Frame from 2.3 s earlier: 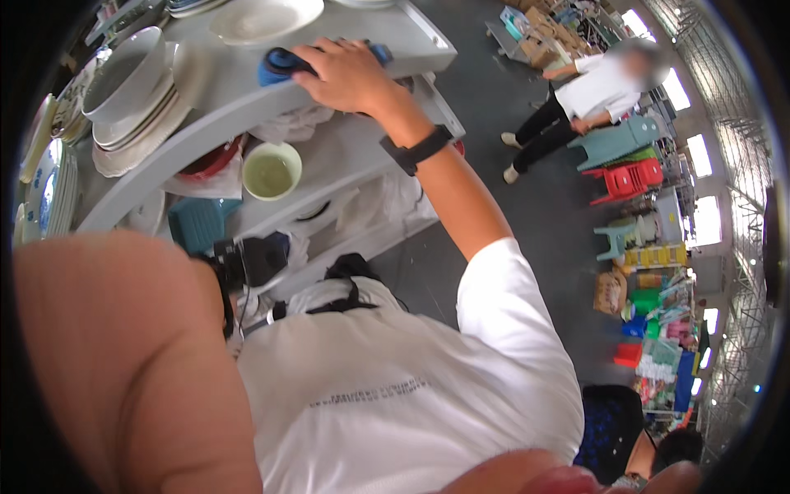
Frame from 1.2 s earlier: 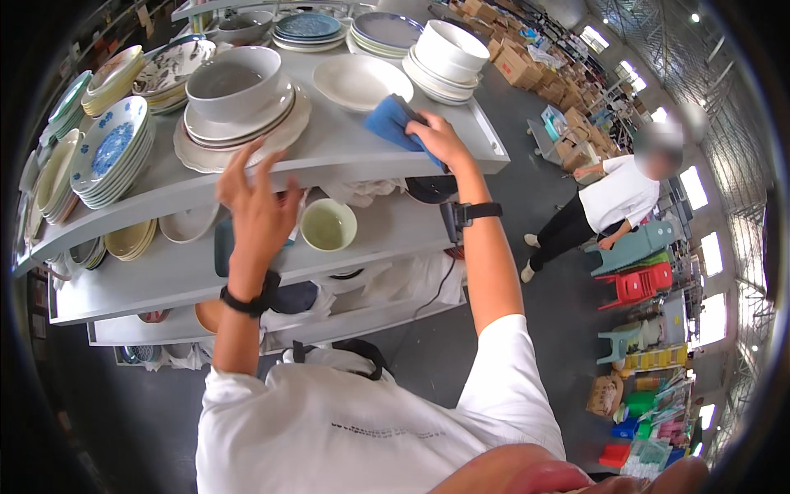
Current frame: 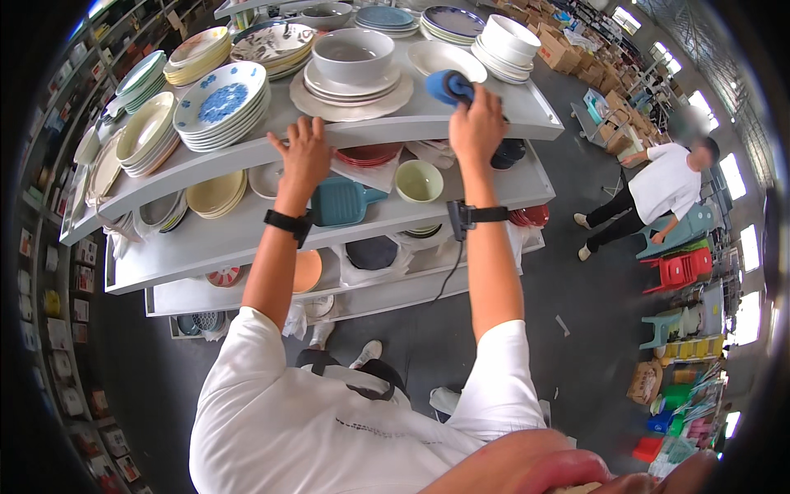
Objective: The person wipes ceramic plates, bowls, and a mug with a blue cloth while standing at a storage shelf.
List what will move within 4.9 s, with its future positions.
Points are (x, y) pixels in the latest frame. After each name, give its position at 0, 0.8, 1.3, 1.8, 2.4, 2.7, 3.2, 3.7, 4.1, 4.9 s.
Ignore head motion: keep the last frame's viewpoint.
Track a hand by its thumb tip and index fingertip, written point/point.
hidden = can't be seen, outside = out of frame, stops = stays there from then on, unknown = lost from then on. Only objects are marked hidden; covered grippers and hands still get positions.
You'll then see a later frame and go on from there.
blue cloth with dark trim: (452, 88) (304, 129) (277, 222) (304, 217) (294, 230) (262, 238) (272, 234) (249, 238) (272, 229) (264, 233)
left hand: (332, 147)/(319, 123) (296, 170)/(302, 127) (273, 261)/(247, 210) (277, 240)/(284, 214) (272, 244)/(274, 241) (239, 256)/(244, 249) (262, 253)/(259, 239) (242, 251)/(238, 240) (261, 241)/(257, 222) (251, 249)/(251, 235)
right hand: (464, 103)/(475, 86) (314, 159)/(305, 142) (280, 221)/(297, 206) (288, 236)/(321, 221) (317, 243)/(317, 228) (275, 246)/(291, 233) (286, 245)/(299, 234) (268, 254)/(278, 240) (289, 252)/(301, 235) (276, 238)/(295, 233)

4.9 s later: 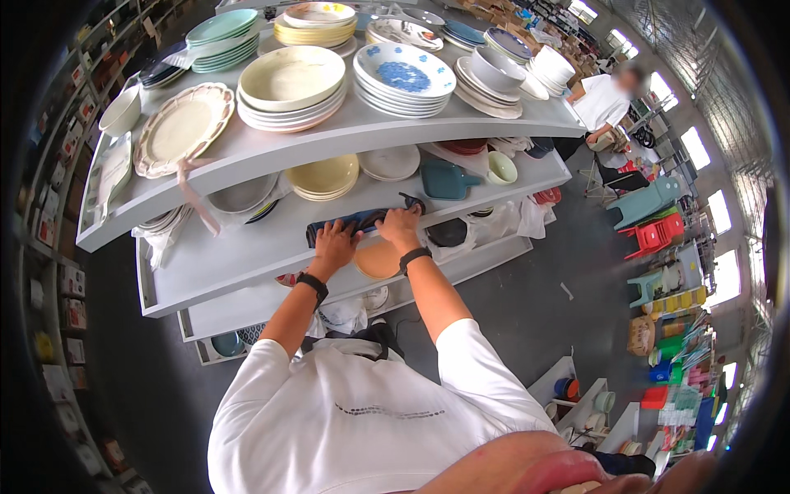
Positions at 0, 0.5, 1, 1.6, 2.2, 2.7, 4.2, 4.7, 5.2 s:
blue cloth with dark trim: (365, 220) (304, 240) (317, 226) (259, 251) (248, 257) (239, 258) (162, 282) (166, 275) (168, 282)
left hand: (360, 235)/(352, 223) (296, 254)/(291, 254) (318, 234)/(312, 233) (251, 255)/(258, 244) (235, 279)/(227, 263) (239, 282)/(233, 263) (154, 297)/(154, 284) (160, 293)/(162, 280) (162, 308)/(163, 283)
right hand: (377, 224)/(392, 218) (316, 246)/(333, 243) (322, 244)/(336, 234) (266, 271)/(284, 250) (263, 278)/(279, 251) (247, 288)/(254, 264) (171, 296)/(186, 292) (172, 294)/(180, 288) (167, 299)/(176, 298)

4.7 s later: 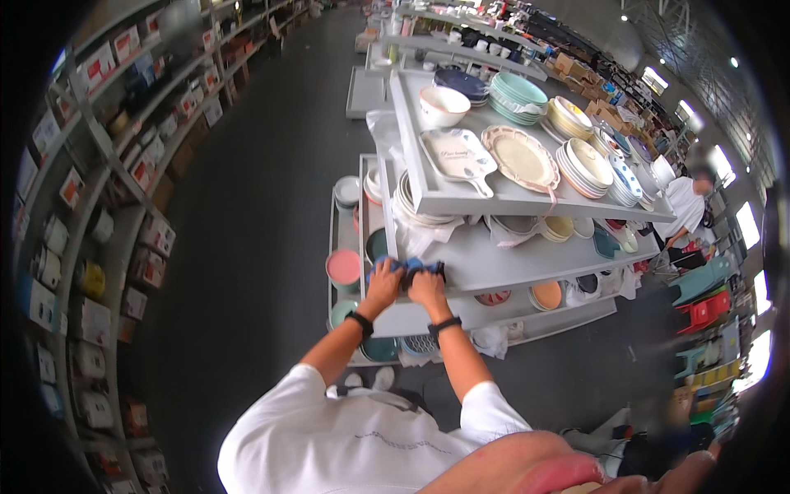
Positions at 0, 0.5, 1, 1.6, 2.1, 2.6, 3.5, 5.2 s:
blue cloth with dark trim: (410, 268) (409, 274) (421, 259) (420, 292) (426, 282) (428, 288) (433, 279) (447, 290)
left hand: (397, 282)/(405, 271) (384, 297)/(400, 274) (393, 266)/(407, 255) (396, 302)/(417, 297) (409, 284)/(423, 282) (406, 255)/(422, 247) (414, 273)/(424, 270) (426, 305)/(425, 295)
right hand: (411, 286)/(417, 283) (407, 289)/(413, 291) (426, 268)/(436, 274) (423, 313)/(429, 302) (425, 305)/(442, 303) (432, 297)/(449, 305) (438, 312)/(451, 300) (462, 292)/(471, 292)

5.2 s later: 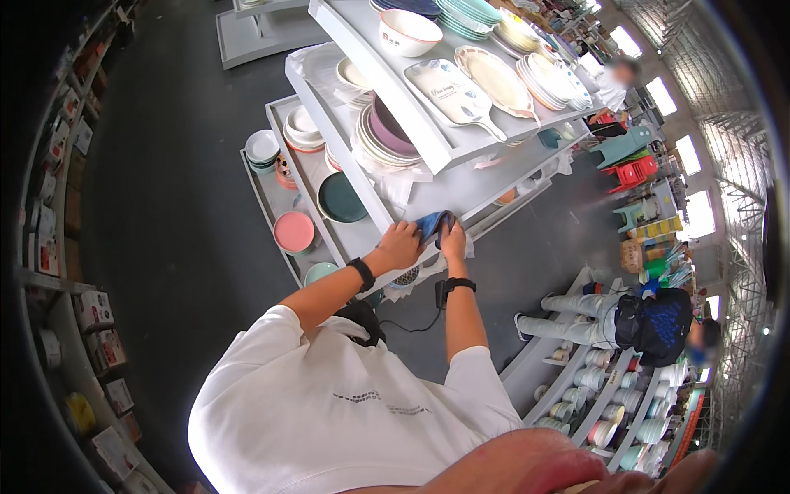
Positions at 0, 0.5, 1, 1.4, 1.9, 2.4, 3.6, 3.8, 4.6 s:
blue cloth with dark trim: (431, 225) (430, 221) (419, 234) (419, 243) (410, 243) (389, 219) (386, 75) (365, 58) (387, 141)
left hand: (424, 250)/(415, 239) (430, 251)/(421, 232) (397, 250)/(401, 242) (395, 253)/(406, 242) (376, 248)/(403, 235) (358, 228)/(385, 213) (345, 78)/(370, 50) (336, 71)/(358, 38) (347, 156)/(387, 129)
right hand: (443, 220)/(449, 216) (447, 212)/(452, 209) (421, 231)/(430, 236) (419, 245)/(427, 252) (410, 248)/(418, 254) (379, 237)/(395, 235) (379, 117)/(398, 96) (345, 91)/(362, 71) (377, 142)/(398, 145)

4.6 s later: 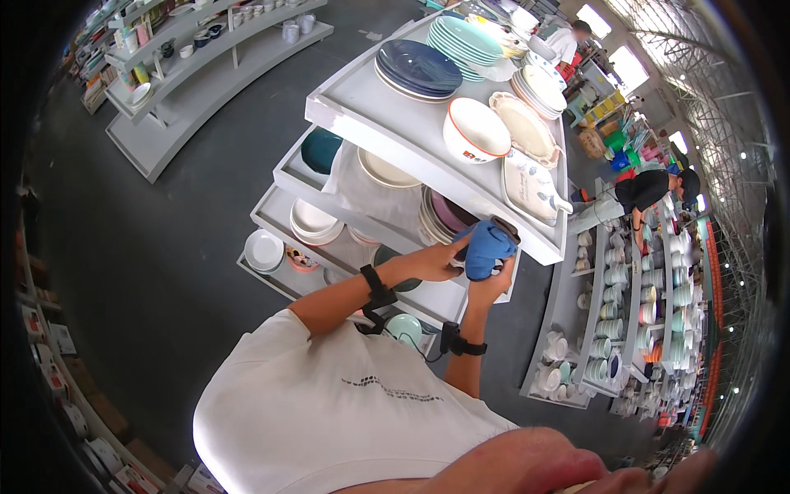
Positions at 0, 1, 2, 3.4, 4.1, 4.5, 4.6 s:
blue cloth with dark trim: (488, 246) (477, 210) (384, 128) (421, 151) (340, 115) stops
left hand: (460, 275)/(478, 232) (436, 227)/(466, 198) (348, 129)/(357, 91) (172, 312)/(182, 307) (156, 330)/(165, 326) (175, 286)/(182, 284) (179, 278)/(185, 277)
right hand: (479, 250)/(498, 246) (498, 246)/(518, 225) (399, 180)/(408, 152) (427, 162)/(459, 163) (347, 113)/(371, 111) (376, 125)/(390, 127) (375, 127)/(390, 128)

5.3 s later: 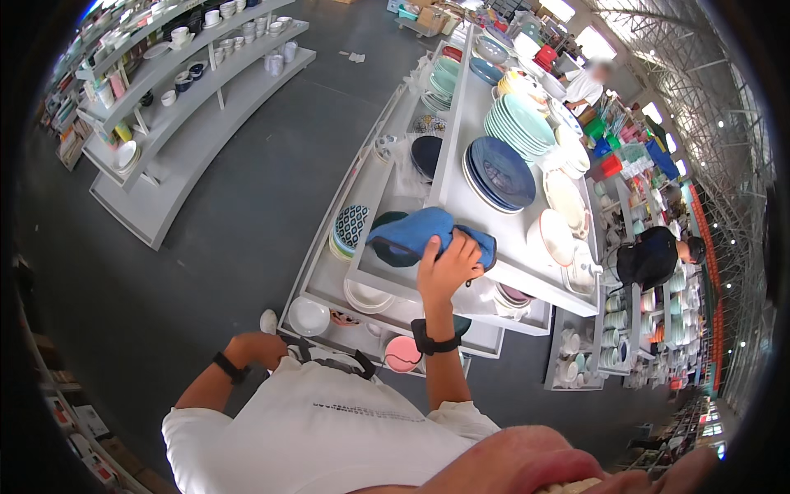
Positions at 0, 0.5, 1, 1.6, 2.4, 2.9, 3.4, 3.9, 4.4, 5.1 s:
blue cloth with dark trim: (428, 235) (440, 232) (443, 235) (460, 236) (452, 237) (446, 239) (456, 230) (457, 228) (468, 228) (463, 233)
left hand: (278, 369)/(279, 364) (412, 240)/(432, 224) (421, 247)/(452, 253) (458, 233)/(469, 229) unknown
right hand: (431, 236)/(454, 228) (450, 250)/(462, 239) (473, 257)/(478, 252) (476, 272)/(486, 245) (456, 236)/(502, 253) (440, 236)/(470, 235) (470, 242)/(482, 244) (470, 237)/(486, 242) (458, 238)/(478, 233) (469, 244)/(470, 241)

